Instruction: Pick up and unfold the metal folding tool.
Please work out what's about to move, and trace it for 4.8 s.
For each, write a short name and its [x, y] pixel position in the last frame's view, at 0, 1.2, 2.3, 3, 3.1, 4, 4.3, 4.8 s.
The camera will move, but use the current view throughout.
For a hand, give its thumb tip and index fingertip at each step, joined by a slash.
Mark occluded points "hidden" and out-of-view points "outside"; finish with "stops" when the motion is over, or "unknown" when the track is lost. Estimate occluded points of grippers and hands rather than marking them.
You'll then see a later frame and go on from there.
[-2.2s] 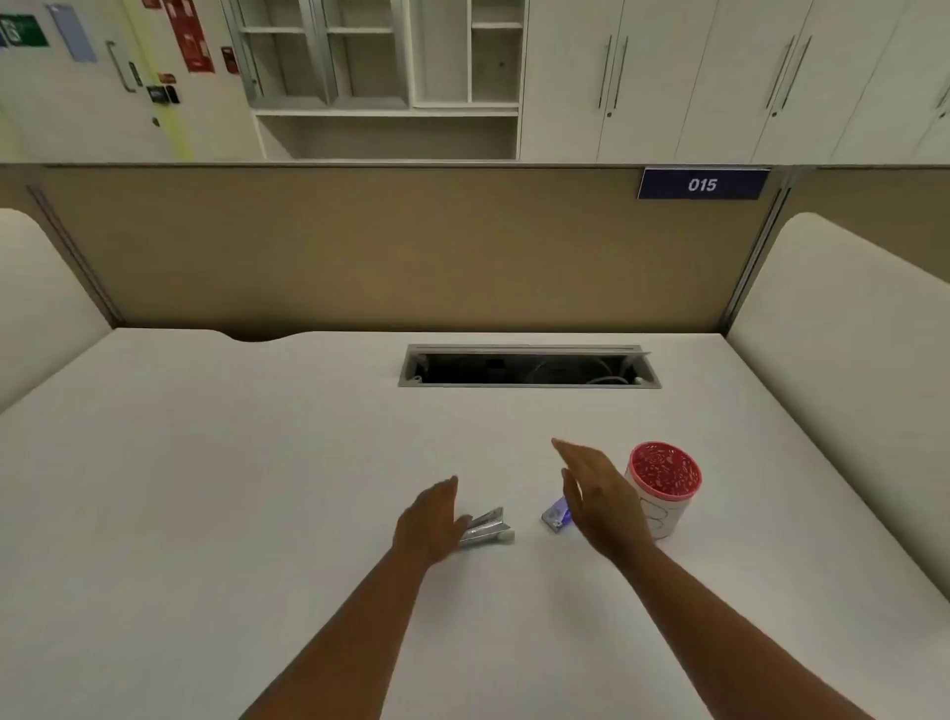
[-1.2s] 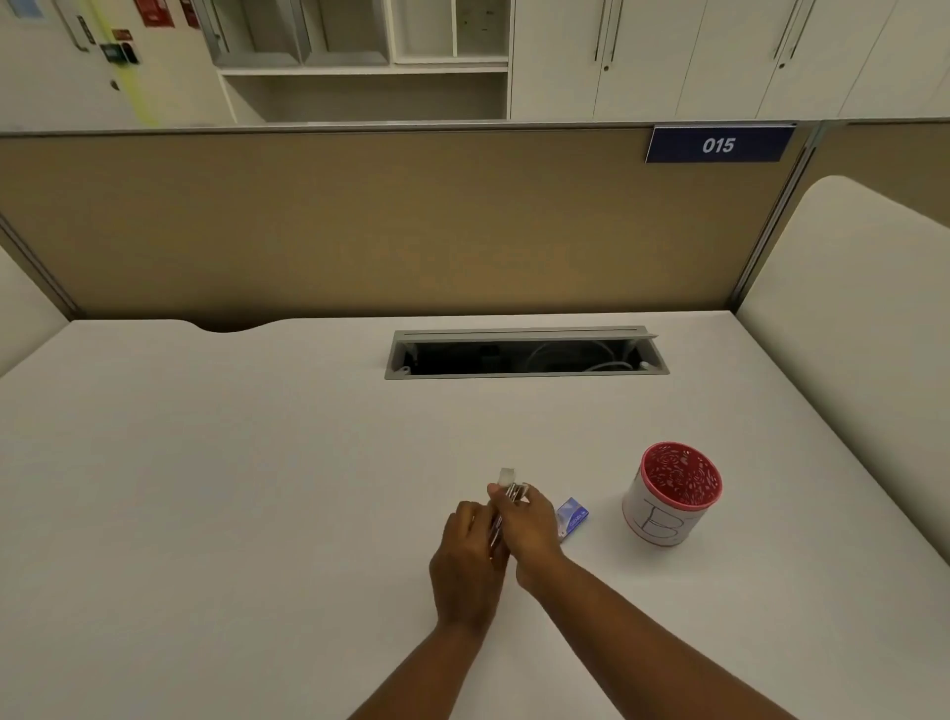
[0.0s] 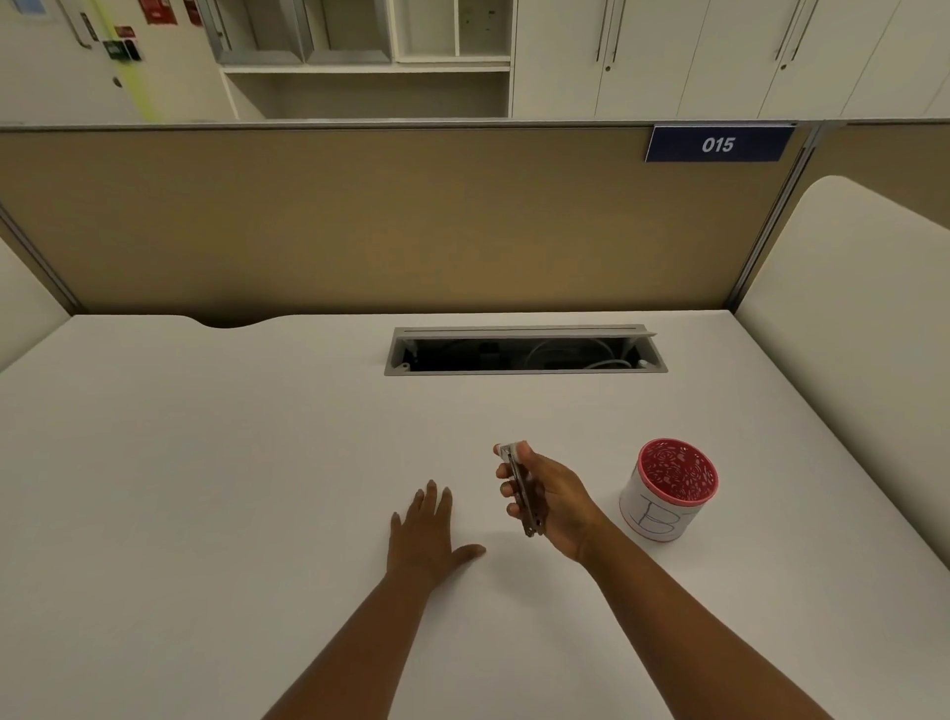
silver metal stapler (folding tool): [522, 488] [522, 510] [518, 479] [512, 474] [513, 472] [501, 475] [503, 482] [503, 459]
left hand: [482, 543]/[442, 483] [479, 446]/[500, 464] [490, 450]/[509, 454] [481, 439]/[507, 444] [489, 440]/[509, 444] [472, 423]/[494, 438] [471, 424]/[489, 437] [467, 414]/[493, 426]
right hand: [516, 441]/[490, 454] [514, 449]/[490, 490] [521, 451]/[508, 436] [513, 442]/[502, 436] [507, 442]/[498, 440] [502, 421]/[495, 436] [503, 420]/[498, 451] [521, 402]/[519, 428]

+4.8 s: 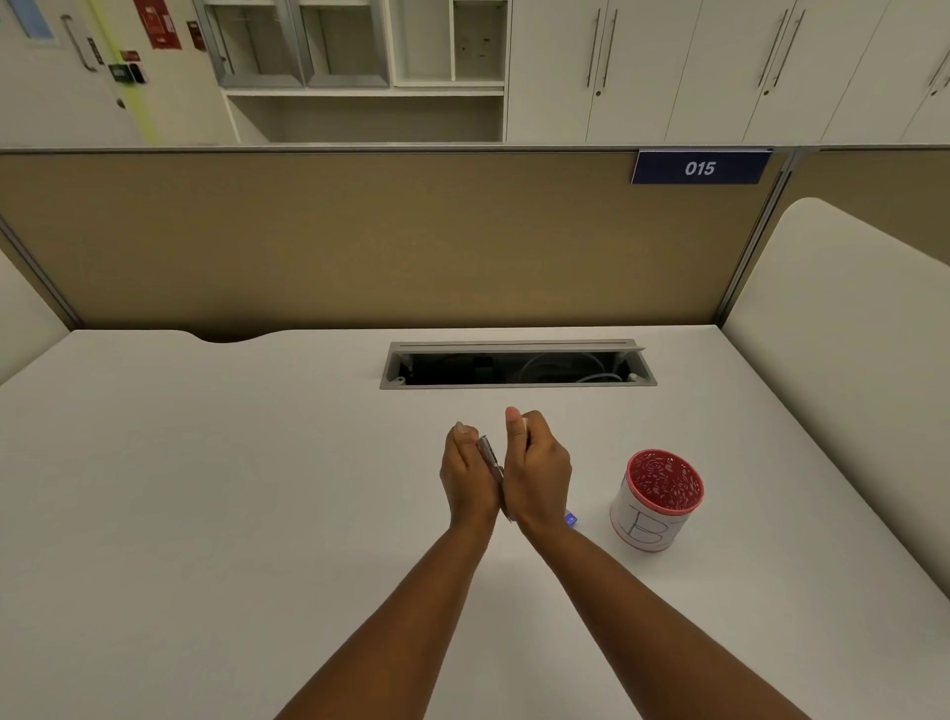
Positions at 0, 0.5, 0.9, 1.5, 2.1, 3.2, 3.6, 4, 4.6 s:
silver metal stapler (folding tool): [494, 469] [474, 461] [470, 474] [498, 499] [503, 507] [505, 523] [499, 522] [492, 526] [501, 515]
left hand: [460, 425]/[485, 437] [411, 434]/[449, 447] [398, 436]/[437, 448] [445, 432]/[468, 447] [453, 439]/[471, 453] [448, 455]/[476, 476] [455, 440]/[484, 467] [480, 431]/[493, 461] [456, 435]/[483, 461]
right hand: [512, 413]/[510, 438] [534, 435]/[525, 433] [518, 502]/[508, 478] [462, 489]/[453, 438] [470, 487]/[468, 456] [496, 496]/[496, 494] [496, 504]/[503, 508] [497, 511]/[502, 499] [501, 491]/[489, 510]

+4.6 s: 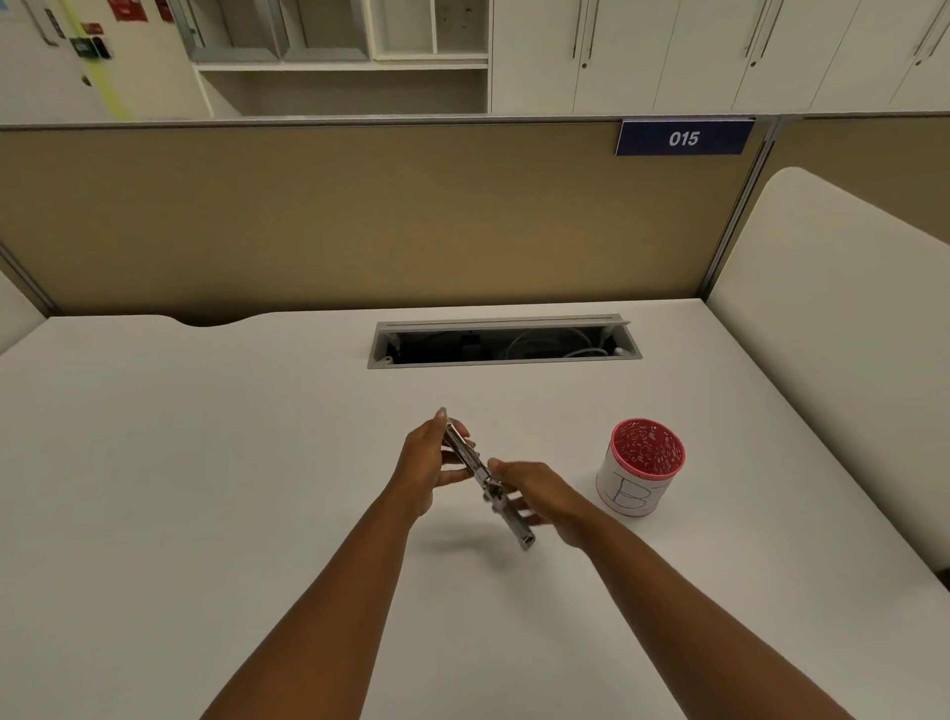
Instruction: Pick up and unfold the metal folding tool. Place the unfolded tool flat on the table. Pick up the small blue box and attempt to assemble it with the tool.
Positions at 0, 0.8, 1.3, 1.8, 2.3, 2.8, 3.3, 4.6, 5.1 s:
silver metal stapler (folding tool): [488, 485] [468, 523] [465, 507] [467, 486] [446, 489] [441, 491] [440, 491] [478, 504] [478, 504]
small metal staple fragment: hidden hidden [489, 537] [489, 537] [489, 537] [489, 537] [489, 537] [545, 422] hidden
left hand: [442, 408]/[470, 434] [439, 532]/[450, 517] [443, 503]/[450, 503] [424, 471]/[431, 485] [400, 490]/[404, 493] [395, 490]/[393, 488] [384, 495]/[390, 488] [431, 542]/[399, 477] [432, 539]/[400, 489]
right hand: [488, 461]/[477, 480] [513, 515]/[491, 501] [505, 498]/[489, 482] [509, 501]/[493, 482] [493, 495]/[489, 499] [489, 494]/[472, 489] [496, 492]/[477, 492] [546, 425]/[545, 415] [650, 444]/[647, 434]

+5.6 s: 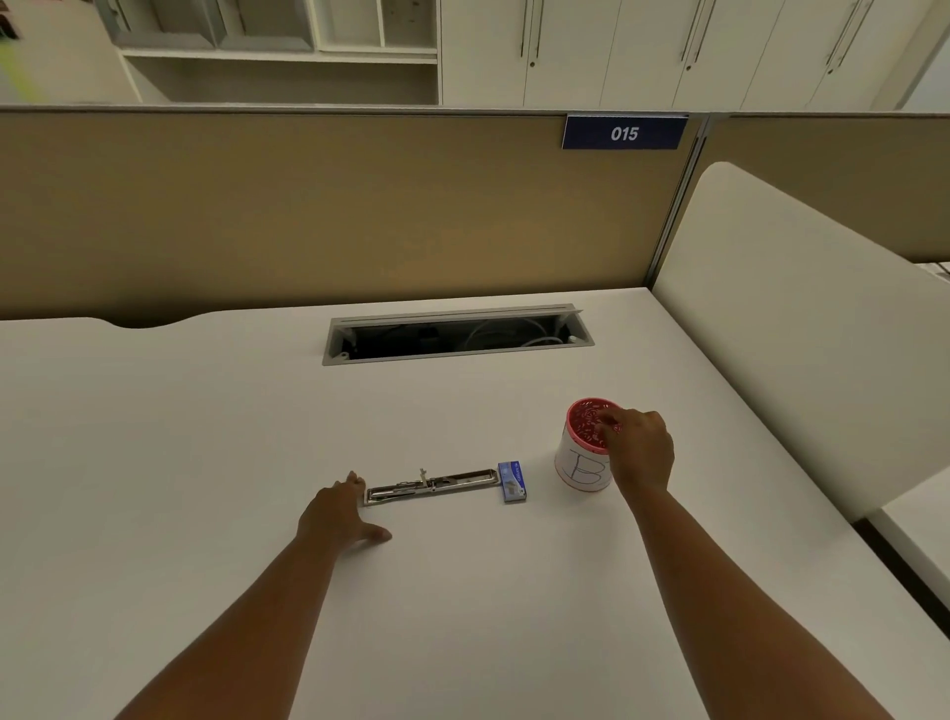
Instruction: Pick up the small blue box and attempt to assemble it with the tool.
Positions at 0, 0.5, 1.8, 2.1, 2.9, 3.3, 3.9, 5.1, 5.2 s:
small blue staple box: [512, 481] [511, 482] [438, 451] [436, 452] [436, 466] [440, 484] [439, 494] [427, 490] [427, 491]
left hand: [392, 532]/[361, 478] [389, 526]/[360, 475] [424, 422]/[444, 418] [421, 418]/[443, 414] [428, 430]/[458, 445] [439, 427]/[471, 469] [434, 432]/[472, 482] [435, 457]/[457, 476] [429, 461]/[456, 475]
right hand: [608, 421]/[608, 408] [511, 465]/[515, 450] [442, 470]/[444, 441] [447, 469]/[441, 445] [448, 459]/[457, 445] [470, 444]/[465, 446] [456, 462]/[460, 457] [472, 459]/[471, 462] [474, 457]/[471, 457]

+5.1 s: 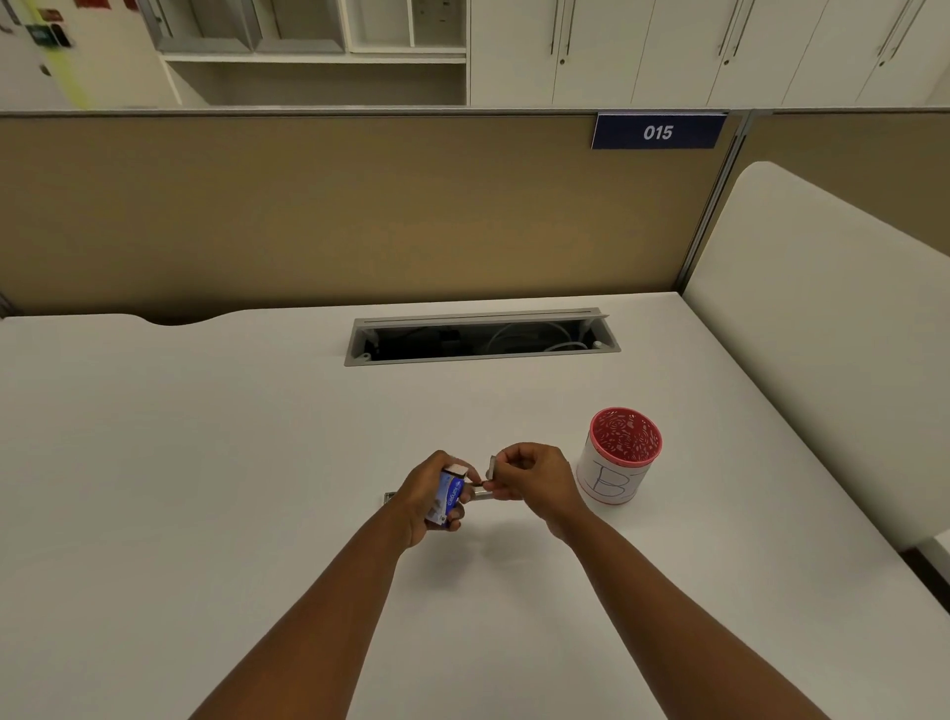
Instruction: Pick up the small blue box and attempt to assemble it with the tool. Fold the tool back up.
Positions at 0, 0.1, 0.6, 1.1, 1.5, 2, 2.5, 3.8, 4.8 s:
silver metal stapler (folding tool): [475, 494] [475, 494] [475, 494] [475, 494] [475, 494] [475, 494] [475, 494] [475, 494] [419, 479]
small blue staple box: [445, 496] [445, 496] [452, 499] [458, 501] [453, 499] [435, 495] [433, 492] [548, 489] [552, 493]
silver strip of staples: [491, 468] [492, 465] [511, 481] hidden hidden hidden [485, 543] stops
left hand: [454, 464]/[475, 484] [447, 468]/[475, 483] [460, 454]/[479, 483] [453, 436]/[491, 480] [447, 436]/[480, 472] [445, 467]/[453, 477] [441, 467]/[458, 473] [408, 491]/[384, 459] [385, 490]/[373, 461]
right hand: [491, 469]/[490, 472] [493, 467]/[490, 467] [482, 450]/[474, 470] [468, 474]/[475, 477] [470, 479]/[466, 478] [503, 527]/[480, 513] [496, 516]/[481, 503] [549, 498]/[557, 496] [464, 480]/[459, 474]

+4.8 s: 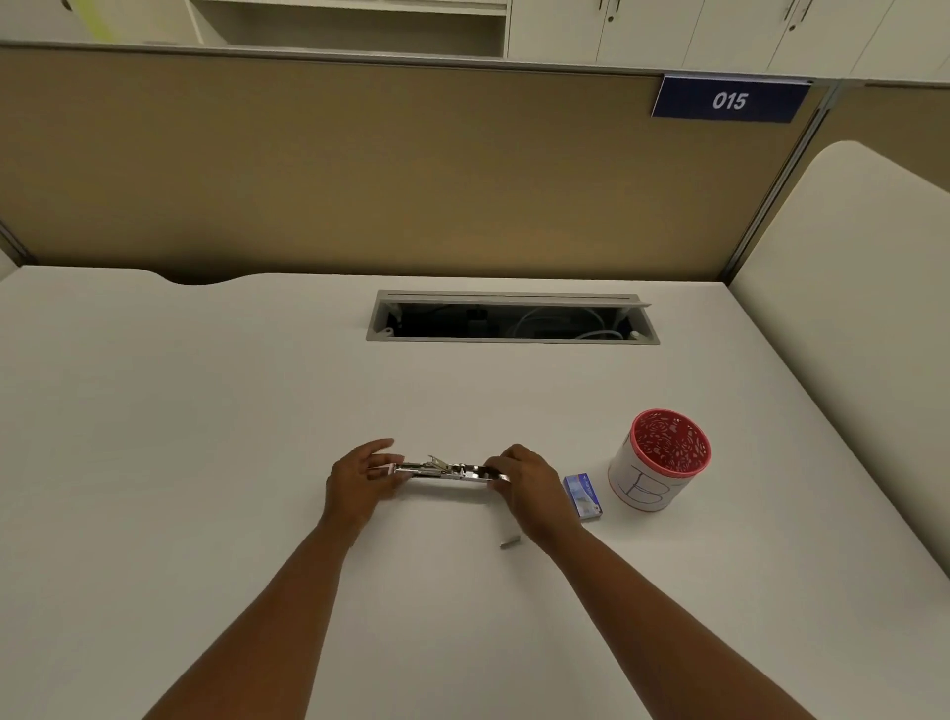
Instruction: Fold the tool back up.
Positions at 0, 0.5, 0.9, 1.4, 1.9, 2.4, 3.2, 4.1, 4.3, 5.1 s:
silver metal stapler (folding tool): [444, 471] [444, 444] [442, 440] [462, 460] [477, 468] [482, 473] [471, 471] [481, 464] [480, 463] [492, 464]
left hand: [406, 478]/[394, 446] [412, 432]/[411, 421] [411, 422]/[408, 414] [437, 444]/[436, 436] [445, 449]/[448, 438] [457, 461]/[462, 450] [461, 465]/[468, 457] [463, 464]/[466, 450] [456, 460]/[461, 450] [475, 463]/[481, 455]
right hand: [490, 474]/[485, 467] [500, 467]/[500, 449] [508, 539]/[498, 533] [513, 469]/[470, 417] [522, 432]/[499, 415] [484, 438]/[473, 421] [466, 457]/[462, 448] [485, 467]/[474, 432] [483, 462]/[465, 445] [483, 432]/[488, 398]

